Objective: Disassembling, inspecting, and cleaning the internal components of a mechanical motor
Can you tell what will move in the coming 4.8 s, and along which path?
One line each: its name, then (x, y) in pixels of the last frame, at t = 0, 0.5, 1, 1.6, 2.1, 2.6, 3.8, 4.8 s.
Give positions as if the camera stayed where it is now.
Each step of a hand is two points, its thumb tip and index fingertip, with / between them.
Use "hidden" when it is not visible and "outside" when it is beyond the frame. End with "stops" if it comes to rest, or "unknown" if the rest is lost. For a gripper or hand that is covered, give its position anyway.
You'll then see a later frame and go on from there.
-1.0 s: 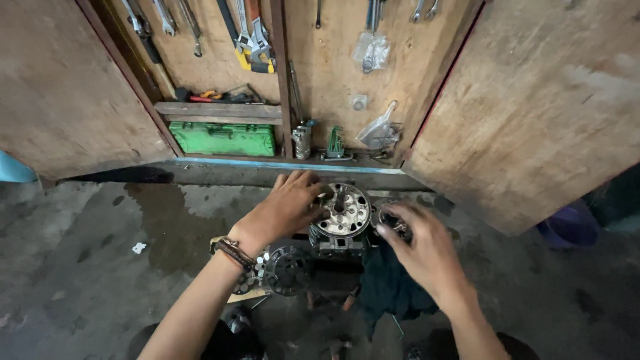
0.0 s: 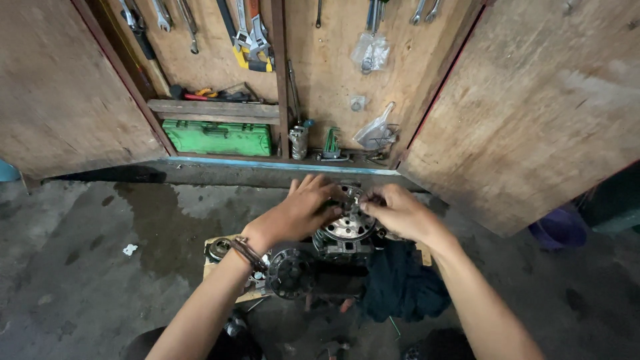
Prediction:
dark teal cleaning rag: (402, 285) (402, 285) (405, 272) (355, 223) (370, 225) (369, 224) (370, 233) (384, 220)
cylindrical motor body with perforated plate and shaft: (345, 224) (345, 224) (345, 224) (334, 222) (342, 213) (345, 217) (341, 212) (349, 206)
small shiny metal part: (349, 201) (307, 161) hidden hidden hidden hidden hidden hidden
left hand: (340, 212)/(338, 202) (294, 167)/(305, 167) (347, 246)/(308, 225) (347, 237)/(311, 203) (354, 234)/(318, 215) (364, 234)/(321, 216) (359, 229)/(316, 213) (369, 238)/(321, 210)
right hand: (365, 208)/(364, 213) (393, 220)/(392, 211) (425, 269)/(429, 243) (370, 206)/(347, 195) (387, 203)/(373, 193) (380, 196)/(371, 185) (379, 226)/(372, 212) (386, 200)/(394, 182)

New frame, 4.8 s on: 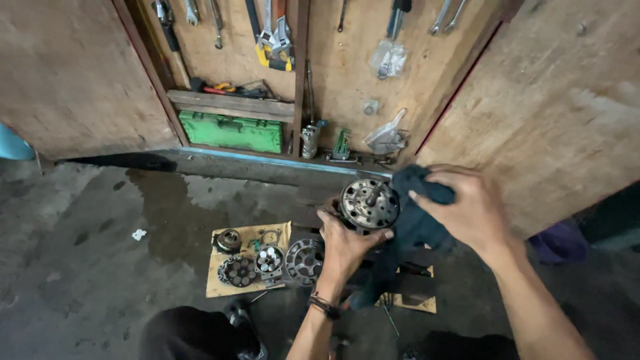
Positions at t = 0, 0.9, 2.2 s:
dark teal cleaning rag: (412, 220) (386, 253) (398, 212)
left hand: (388, 237)/(343, 209) (370, 220)/(329, 207) (383, 236)/(340, 204)
right hand: (412, 203)/(421, 187) (364, 221)/(371, 216) (386, 195)/(387, 184)

